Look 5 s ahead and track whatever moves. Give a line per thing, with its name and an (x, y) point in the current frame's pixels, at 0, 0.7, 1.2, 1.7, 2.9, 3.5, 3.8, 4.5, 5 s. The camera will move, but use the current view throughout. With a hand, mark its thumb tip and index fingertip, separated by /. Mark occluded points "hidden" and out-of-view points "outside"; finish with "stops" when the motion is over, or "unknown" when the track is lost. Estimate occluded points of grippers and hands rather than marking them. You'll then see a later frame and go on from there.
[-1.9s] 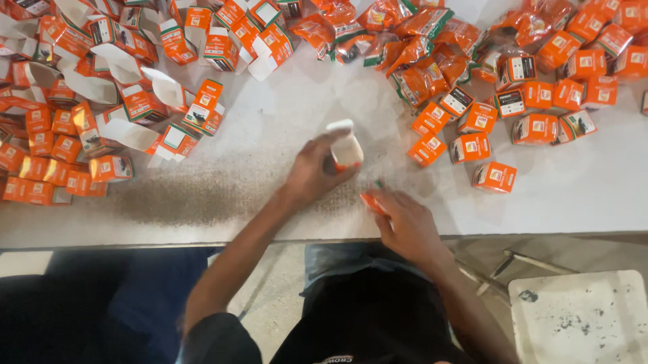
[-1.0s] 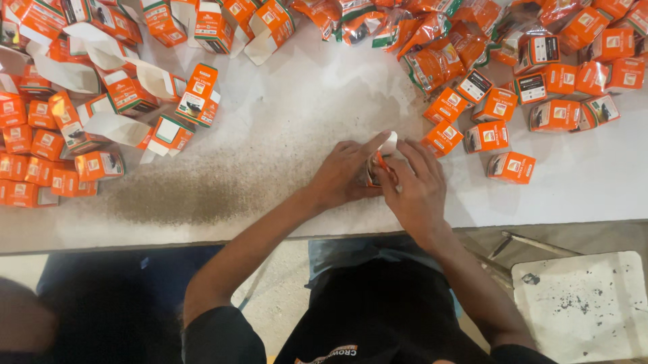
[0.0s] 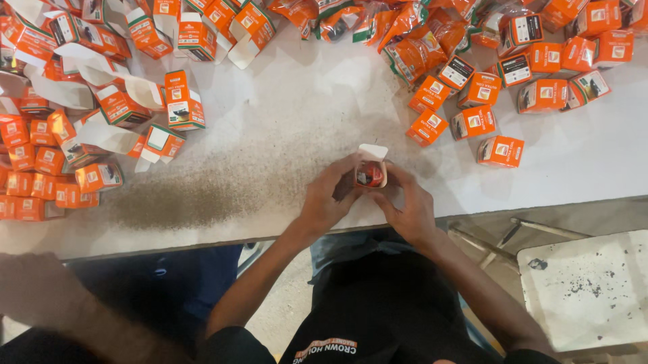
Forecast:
small orange carton: (370, 173) (369, 172) (369, 177) (368, 177) (406, 124) (484, 78) (494, 84) stops
orange packet with green stripe: hidden hidden hidden hidden hidden hidden hidden (346, 116) (244, 57)
bunch of orange packets: (413, 35) (413, 35) (413, 35) (413, 35) (413, 35) (395, 12) (359, 26) (319, 63) (310, 49)
small orange carton: (427, 127) (427, 127) (427, 127) (427, 127) (434, 123) (514, 75) (524, 68) stops
small orange carton: (429, 95) (429, 95) (429, 95) (429, 95) (429, 95) (482, 48) (491, 50) stops
small orange carton: (473, 122) (473, 122) (473, 122) (473, 122) (478, 118) (524, 84) (551, 64) stops
small orange carton: (480, 90) (480, 90) (480, 90) (480, 90) (480, 90) (515, 42) stops
left hand: (363, 189)/(356, 159) (357, 187)/(357, 183) (355, 185)/(362, 178) (362, 191)/(363, 175) (386, 146)/(391, 67) (410, 91)/(420, 36) (357, 90)/(374, 57) (345, 133)/(308, 63) (333, 131)/(315, 84)
right hand: (371, 193)/(386, 161) (377, 191)/(374, 181) (375, 191)/(373, 181) (375, 191)/(369, 171) (403, 139)/(411, 103) (482, 107)/(497, 57) (395, 88)/(407, 37) (315, 22)/(313, 4) outside

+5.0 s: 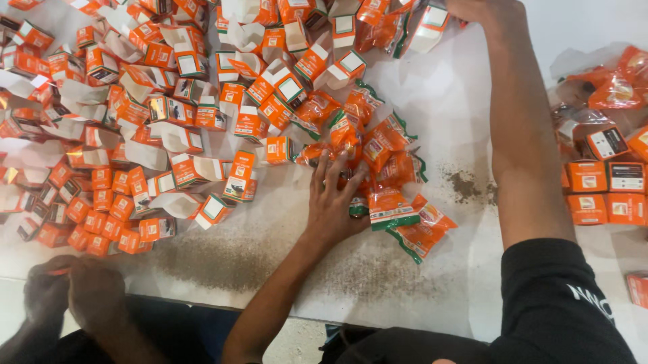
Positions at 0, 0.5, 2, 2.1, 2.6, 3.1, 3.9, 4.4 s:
small orange carton: hidden hidden (386, 151) (392, 173) (423, 210) (424, 214) (418, 215) (428, 215)
orange plastic packet: hidden hidden (464, 135) (468, 133) (442, 218) (452, 209) (421, 212) (424, 215)
bunch of orange packets: (367, 152) (319, 130) stops
left hand: (375, 211)/(365, 168) (402, 253)/(395, 200) (403, 153)/(388, 106) (397, 180)/(384, 132) (424, 236)/(428, 194) (429, 239)/(431, 194) (420, 238)/(428, 198) (422, 238)/(429, 199)

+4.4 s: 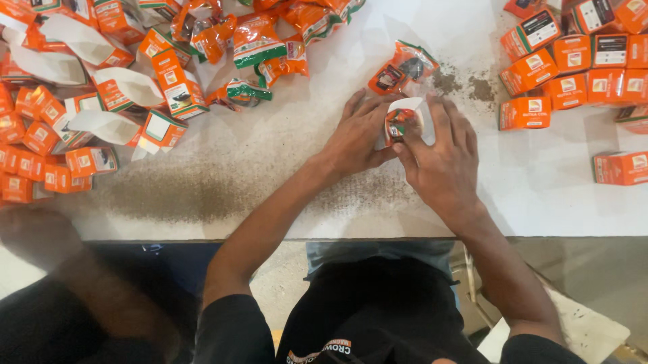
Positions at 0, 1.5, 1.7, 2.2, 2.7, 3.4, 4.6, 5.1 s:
small orange carton: (404, 124) (395, 97) (393, 108) (393, 107) (394, 108) (395, 108) (503, 45) (503, 45)
left hand: (397, 152)/(404, 107) (383, 125)/(385, 111) (384, 124)/(381, 117) (378, 130)/(384, 118) (371, 134)/(371, 129) (366, 136)/(379, 126) outside unknown
right hand: (397, 145)/(406, 123) (392, 132)/(390, 108) (393, 131)/(401, 122) (395, 131)/(394, 112) (394, 133)/(391, 123) (391, 132)/(392, 121) (370, 74)/(368, 46) (372, 65)/(371, 38)

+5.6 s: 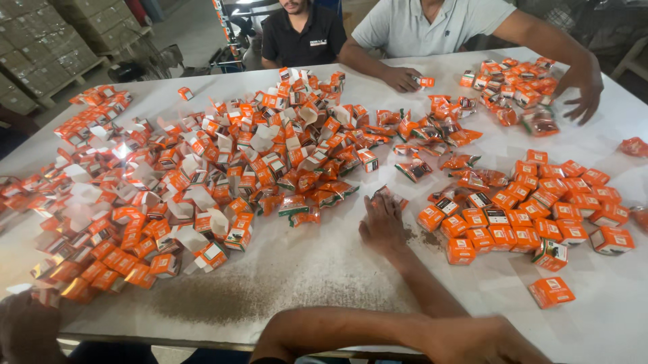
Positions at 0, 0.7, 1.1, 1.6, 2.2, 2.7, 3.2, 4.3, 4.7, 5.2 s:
orange and clear plastic packet: (391, 199) (360, 220) (353, 243) (345, 275) (375, 213) (395, 224) (370, 208) (358, 221) (361, 217) hidden
small orange carton: hidden hidden hidden (324, 167) (340, 204) (354, 235) (368, 240) (373, 240) (371, 233) (370, 235)
right hand: (359, 221)/(363, 192) (358, 243)/(362, 225) (338, 287)/(332, 283) (334, 290)/(346, 291) (367, 230)/(370, 217) (386, 231)/(388, 217) (380, 232)/(391, 216) (366, 262)/(375, 235) (379, 254)/(379, 229) (375, 253)/(373, 229)

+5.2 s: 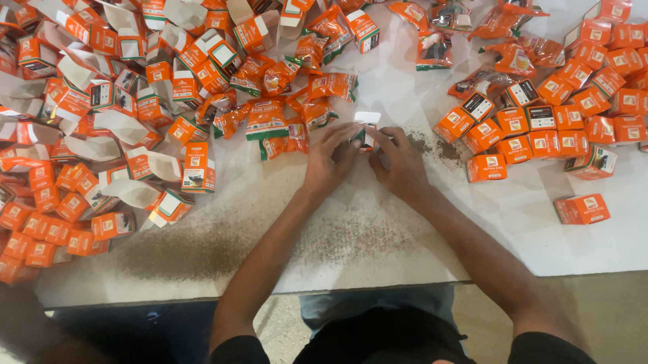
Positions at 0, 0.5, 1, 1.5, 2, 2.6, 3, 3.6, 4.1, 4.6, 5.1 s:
small orange carton: (364, 135) (362, 133) (363, 144) (362, 145) (359, 146) (360, 147) (362, 146) (364, 143) (363, 142) (366, 138) (452, 91)
orange plastic packet: (283, 142) (283, 142) (283, 142) (283, 142) (283, 142) (283, 142) (283, 142) (283, 142) (283, 142) (283, 142) (340, 182)
orange packet with green stripe: (265, 119) (265, 119) (265, 119) (265, 119) (265, 119) (265, 119) (265, 119) (265, 119) (265, 119) (265, 119) (332, 153)
left hand: (359, 147)/(356, 125) (359, 151)/(352, 130) (358, 156)/(355, 143) (359, 158)/(357, 144) (355, 164)/(357, 151) (345, 167)/(355, 153) (354, 160)/(352, 151) (356, 161)/(355, 154) (355, 158)/(353, 151) (344, 156)/(352, 136) (330, 168)/(328, 132)
right hand: (371, 157)/(369, 129) (372, 154)/(366, 129) (373, 158)/(384, 156) (369, 156)/(367, 143) (371, 158)/(366, 146) (371, 160)/(366, 150) (372, 158)/(369, 151) (376, 162)/(369, 153) (372, 159)/(366, 150) (374, 156)/(371, 145) (342, 193)/(337, 150)

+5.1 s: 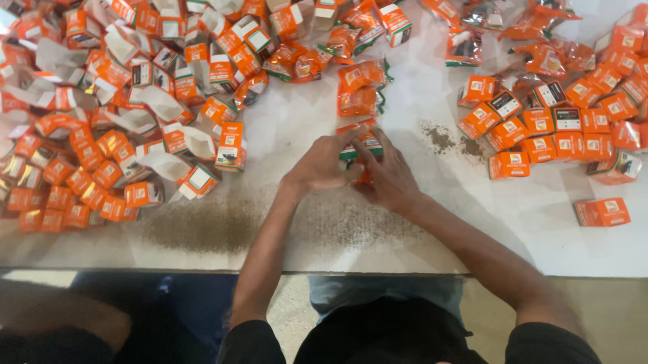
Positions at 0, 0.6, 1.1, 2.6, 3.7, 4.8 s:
small orange carton: hidden outside (418, 186) (409, 153) (403, 149) (393, 162)
orange plastic packet: (362, 172) (436, 121) hidden (412, 153) (404, 151) hidden
orange packet with green stripe: (358, 142) (385, 127) stops
left hand: (352, 159)/(353, 123) (301, 16)/outside (415, 200)/(412, 165) (410, 181)/(404, 147) (399, 166)/(392, 136) (388, 177)/(391, 163)
right hand: (361, 185)/(359, 141) (434, 132)/(432, 101) (455, 103)/(444, 133) (400, 177)/(412, 156) (402, 172)/(422, 140) (403, 177)/(404, 163)

